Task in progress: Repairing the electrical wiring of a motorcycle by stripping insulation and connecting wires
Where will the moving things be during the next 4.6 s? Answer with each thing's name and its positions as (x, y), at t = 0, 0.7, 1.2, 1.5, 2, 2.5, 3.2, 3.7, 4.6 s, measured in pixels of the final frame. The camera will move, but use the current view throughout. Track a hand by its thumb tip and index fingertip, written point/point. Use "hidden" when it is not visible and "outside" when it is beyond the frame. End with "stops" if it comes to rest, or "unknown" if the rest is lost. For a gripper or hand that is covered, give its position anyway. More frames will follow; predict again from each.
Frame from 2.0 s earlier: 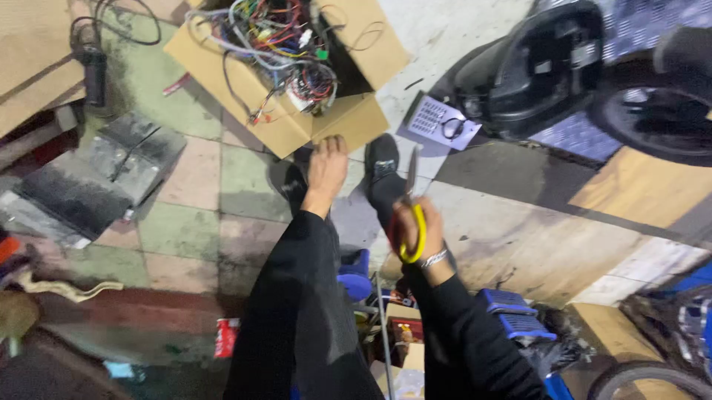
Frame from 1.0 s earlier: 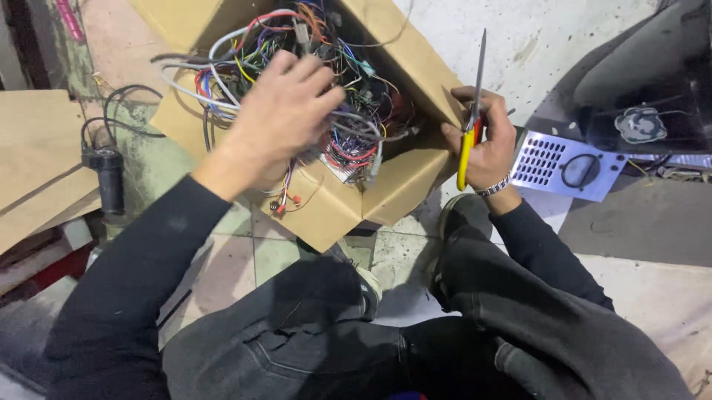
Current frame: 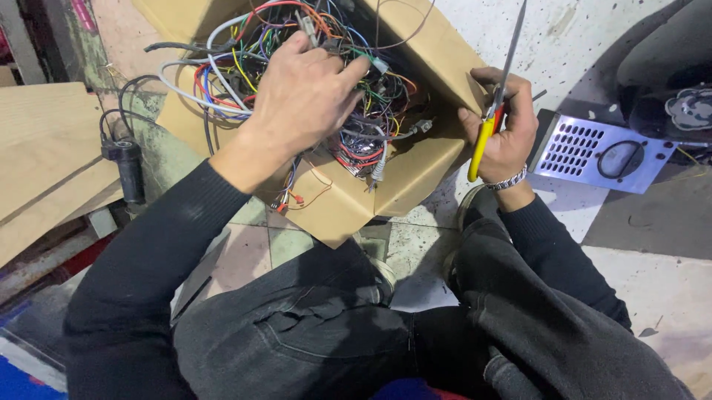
scissors with red and yellow handles: (495, 106) (493, 112) (521, 117) (433, 130) (455, 123) (469, 155) (416, 182) (413, 175) (416, 93)
open cardboard box: (328, 102) (326, 106) (336, 114) (343, 126) stops
tangled bundle of coloured wires: (317, 89) (306, 85) (316, 110) (335, 130) (329, 130) (333, 134) (326, 128) stops
white connector with short wires: hidden hidden hidden hidden (333, 61) (332, 80) (279, 95) (293, 107) hidden
left hand: (357, 87)/(349, 74) (390, 60)/(377, 70) (391, 85)/(373, 78) (417, 95)/(400, 84) (333, 62)/(316, 52) (326, 79)/(307, 70) (271, 98)/(250, 93) (285, 105)/(261, 101) (337, 100)/(314, 99)
right hand: (455, 108)/(481, 79) (454, 112)/(479, 80) (465, 115)/(494, 85) (396, 155)/(399, 104) (411, 146)/(426, 121) (445, 165)/(419, 140) (420, 179)/(391, 201) (412, 173)/(394, 200) (357, 143)/(374, 78)

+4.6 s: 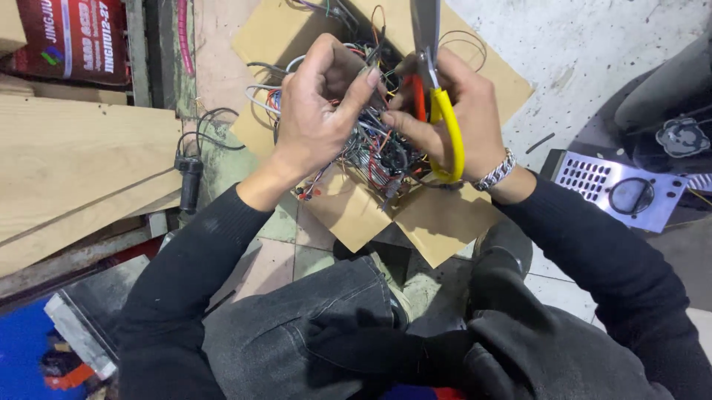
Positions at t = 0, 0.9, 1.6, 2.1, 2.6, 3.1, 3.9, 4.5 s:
scissors with red and yellow handles: (432, 83) (429, 81) (435, 174) (439, 142) (405, 74) (407, 68) (414, 66) (413, 80)
white connector with short wires: hidden hidden (320, 48) (331, 63) (332, 56) (333, 49) (340, 65) (335, 66)
left hand: (376, 78)/(360, 77) (350, 44)/(352, 51) (318, 44)/(298, 14) (339, 69)/(326, 61) (330, 54)/(317, 52) (324, 39)/(319, 35) (376, 88)/(371, 79) (385, 103)/(382, 103)
right hand: (387, 123)/(402, 70) (394, 109)/(410, 74) (433, 185)/(418, 193) (413, 157)/(411, 158) (372, 110)/(385, 65) (375, 106)/(382, 64) (381, 101)/(390, 63) (385, 116)/(395, 81)

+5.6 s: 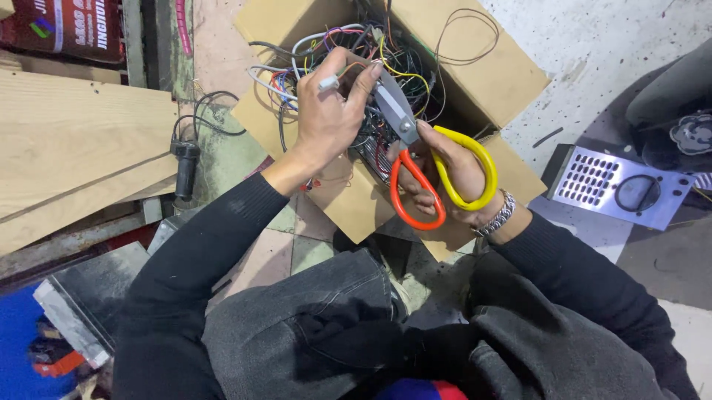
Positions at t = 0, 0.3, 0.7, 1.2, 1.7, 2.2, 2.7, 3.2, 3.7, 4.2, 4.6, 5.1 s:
scissors with red and yellow handles: (412, 136) (408, 136) (412, 138) (515, 128) (398, 132) outside outside outside outside outside outside outside
open cardboard box: (387, 102) (387, 102) (387, 102) (379, 104) (286, 98) (222, 62) stops
tangled bundle of coloured wires: (365, 94) (365, 95) (365, 94) (356, 99) (272, 89) (177, 84) (177, 84) hidden hidden hidden hidden hidden
white connector with short wires: (332, 82) (328, 83) (333, 85) (371, 213) (298, 160) outside outside outside outside outside outside outside
left hand: (379, 67)/(370, 75) (378, 68)/(368, 75) (381, 71)/(373, 80) (389, 170)/(388, 163) (319, 172)/(305, 174) outside outside outside outside outside outside outside
right hand: (426, 120)/(390, 159) (422, 127)/(389, 162) (415, 139)/(394, 166) (472, 142)/(500, 120) (395, 137)/(400, 121) outside outside outside outside outside outside outside

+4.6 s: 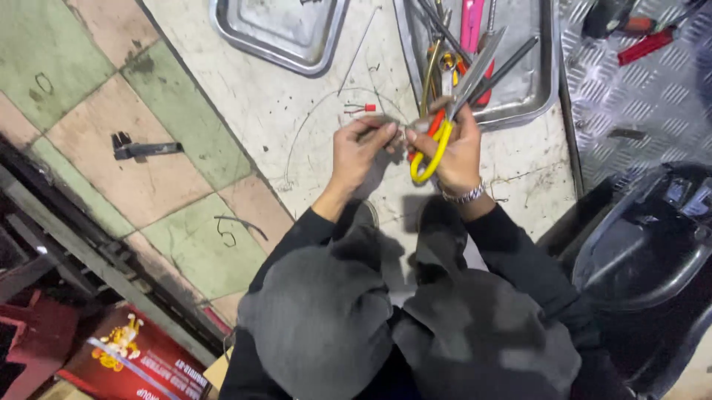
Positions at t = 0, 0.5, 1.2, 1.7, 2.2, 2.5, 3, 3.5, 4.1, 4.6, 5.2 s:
scissors with red and yellow handles: (449, 111) (434, 151) (445, 148) (471, 153) (618, 106) (633, 102) (636, 27) outside outside hidden hidden
white connector with short wires: (403, 133) (407, 174) (408, 165) (431, 168) (559, 114) (567, 114) (561, 55) outside outside hidden hidden
metal tray of hand tools: (478, 50) (478, 50) (478, 50) (478, 50) (478, 50) (483, 19) outside outside outside stops
small red connector with short leads: (367, 108) (367, 108) (395, 167) (394, 158) hidden hidden hidden hidden hidden hidden hidden
left hand: (392, 129)/(389, 125) (377, 135)/(368, 127) (400, 174)/(396, 157) (405, 172)/(392, 145) (408, 83)/(391, 67) (428, 64)/(412, 53) (362, 31)/(356, 24) outside outside unknown
right hand: (409, 135)/(436, 110) (406, 171)/(422, 149) (416, 168)/(433, 144) (437, 172)/(455, 144) (567, 119)/(602, 95) (579, 118)/(614, 90) (570, 59)/(611, 18) outside outside unknown

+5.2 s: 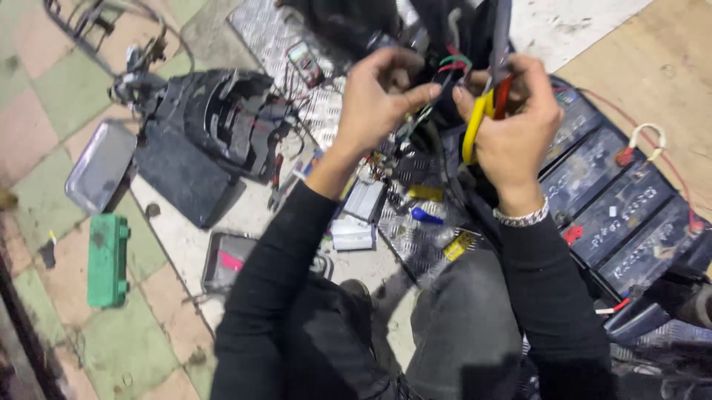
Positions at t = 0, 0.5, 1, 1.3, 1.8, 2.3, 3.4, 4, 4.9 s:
scissors with red and yellow handles: (495, 87) (492, 62) (470, 92) (496, 90) (495, 118) (501, 131) (493, 130) (494, 131) (498, 109)
white connector with short wires: (403, 98) (420, 82) (426, 106) (418, 93) (421, 95) (422, 84) (417, 98) (423, 93) (404, 88)
black cable with red and green wire ends: (451, 64) (446, 43) (430, 43) (426, 34) (431, 31) (442, 21) (438, 34) (437, 30) (428, 23)
left hand: (443, 97)/(426, 63) (450, 67)/(445, 59) (432, 88)/(429, 94) (456, 74)/(457, 61) (458, 70)/(461, 62) (468, 73)/(456, 59) (464, 70)/(460, 69) (462, 67)/(456, 67) (440, 63)/(437, 70)
right hand: (452, 95)/(494, 65) (458, 75)/(495, 41) (446, 94)/(470, 70) (450, 93)/(475, 74) (464, 131)/(491, 101) (475, 141)/(505, 117) (476, 141)/(497, 114) (497, 145)/(498, 112) (492, 122)/(500, 88)

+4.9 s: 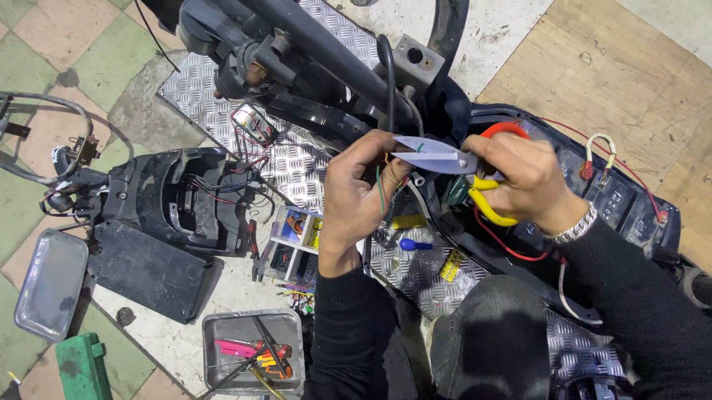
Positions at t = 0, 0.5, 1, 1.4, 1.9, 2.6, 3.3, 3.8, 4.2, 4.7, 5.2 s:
scissors with red and yellow handles: (467, 163) (471, 181) (495, 179) (520, 206) (548, 196) (454, 209) (457, 210) (482, 212) (501, 221) (488, 232) (496, 200)
white connector with short wires: (382, 183) (379, 185) (377, 186) (403, 180) (424, 211) (413, 184) (404, 186) (413, 209) (431, 218) (440, 204) (457, 180)
black cable with red and green wire ends: (392, 124) (395, 130) (390, 130) (412, 143) stops
left hand: (412, 157)/(409, 159) (417, 167)/(418, 165) (413, 162)/(414, 150) (404, 208)/(403, 137) (441, 218)/(442, 203) (419, 181)/(423, 171) (427, 188)/(422, 181) (443, 209)/(441, 201) (455, 224)/(448, 219) (450, 210)/(447, 208) (459, 189)/(466, 181)
right hand: (464, 175)/(463, 145) (463, 210)/(454, 198) (462, 195)/(488, 157) (483, 224)/(490, 186) (480, 196)/(505, 173) (434, 214)/(453, 190) (435, 209)/(456, 195) (467, 207)/(481, 196) (494, 208)/(501, 203) (458, 238)/(473, 213) (495, 228)/(508, 192)

